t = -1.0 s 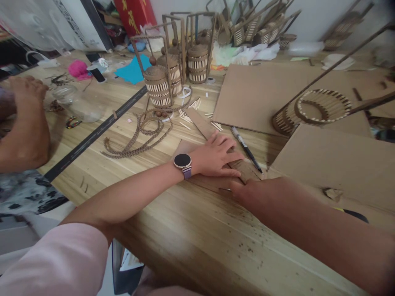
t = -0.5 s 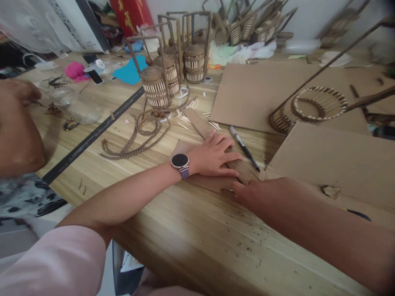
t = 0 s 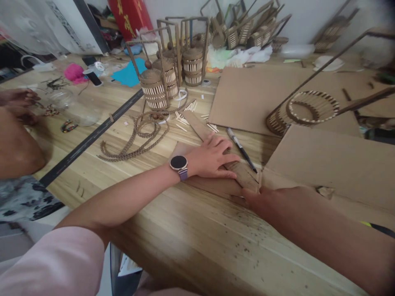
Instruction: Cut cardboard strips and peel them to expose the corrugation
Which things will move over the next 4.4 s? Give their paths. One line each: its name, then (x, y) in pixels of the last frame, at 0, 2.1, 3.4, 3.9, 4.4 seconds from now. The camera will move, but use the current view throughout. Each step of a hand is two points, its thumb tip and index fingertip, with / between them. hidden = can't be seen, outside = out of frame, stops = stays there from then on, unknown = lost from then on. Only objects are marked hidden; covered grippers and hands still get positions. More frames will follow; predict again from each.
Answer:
yellow utility knife: (243, 197) hidden hidden hidden (267, 205)
large folded cardboard sheet: (302, 171) (300, 182) (290, 179) (291, 180) (278, 175)
black pen: (242, 150) (242, 150) (239, 150) (241, 153) (232, 136)
left hand: (236, 179)/(237, 159) (241, 174)/(239, 150) (250, 175)/(248, 151) (250, 175)/(248, 151) (258, 169)/(259, 147)

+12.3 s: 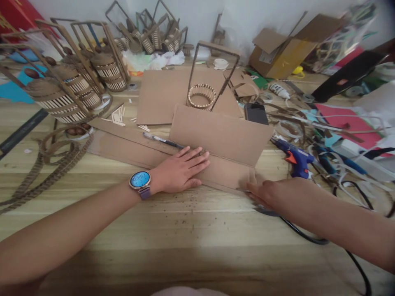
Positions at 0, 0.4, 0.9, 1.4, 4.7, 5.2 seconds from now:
yellow utility knife: (250, 193) (266, 199) (288, 194) (208, 176) hidden hidden
large folded cardboard sheet: (193, 153) (192, 154) (192, 154) (194, 153) (208, 160) (209, 160)
flat cardboard strip: (133, 136) (133, 136) (133, 136) (130, 135) (143, 149) (157, 157)
black pen: (165, 141) (165, 141) (165, 141) (172, 144) (186, 150) (186, 154)
right hand: (266, 190)/(254, 194) (289, 193)/(274, 200) (293, 197)/(296, 201) (206, 178)/(211, 179) unknown

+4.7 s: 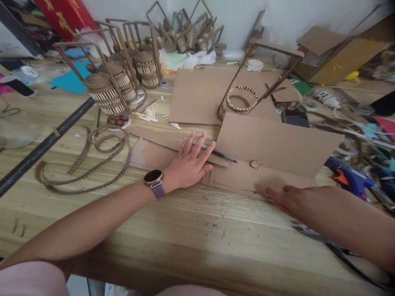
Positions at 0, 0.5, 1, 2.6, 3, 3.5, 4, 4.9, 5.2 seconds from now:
yellow utility knife: hidden hidden (281, 195) (331, 195) (288, 197) (278, 196) (303, 198) (269, 195) (258, 194)
flat cardboard strip: (174, 146) (188, 156) (185, 155) stops
left hand: (208, 164)/(212, 143) (184, 172)/(186, 149) (185, 195)/(196, 179) (181, 192)/(196, 179) (181, 193)/(195, 179) (181, 194)/(195, 179) (181, 193)/(198, 179) (183, 193)/(196, 180) (185, 193)/(196, 179)

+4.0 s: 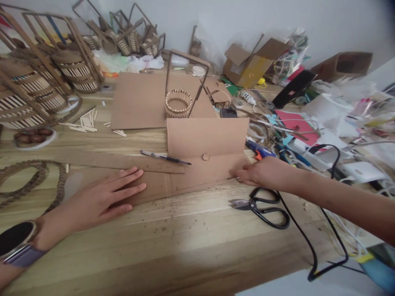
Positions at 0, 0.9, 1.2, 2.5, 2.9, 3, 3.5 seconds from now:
yellow utility knife: (238, 178) (214, 183) (205, 185) (216, 181) (160, 192) (152, 196) (145, 196)
left hand: (130, 205)/(147, 186) (134, 205)/(148, 187) (134, 204)/(148, 186) (134, 205)/(148, 186) (124, 190)/(143, 177) (123, 190)/(142, 176) (125, 192)/(143, 180)

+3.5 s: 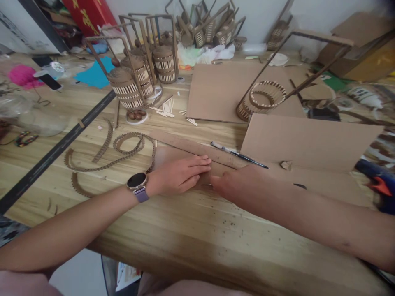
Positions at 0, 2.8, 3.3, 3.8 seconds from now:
large folded cardboard sheet: (270, 165) (261, 167) (264, 166) (273, 176)
left hand: (199, 176)/(213, 170) (192, 167)/(194, 152) (190, 166)/(188, 161) (194, 172)/(195, 168)

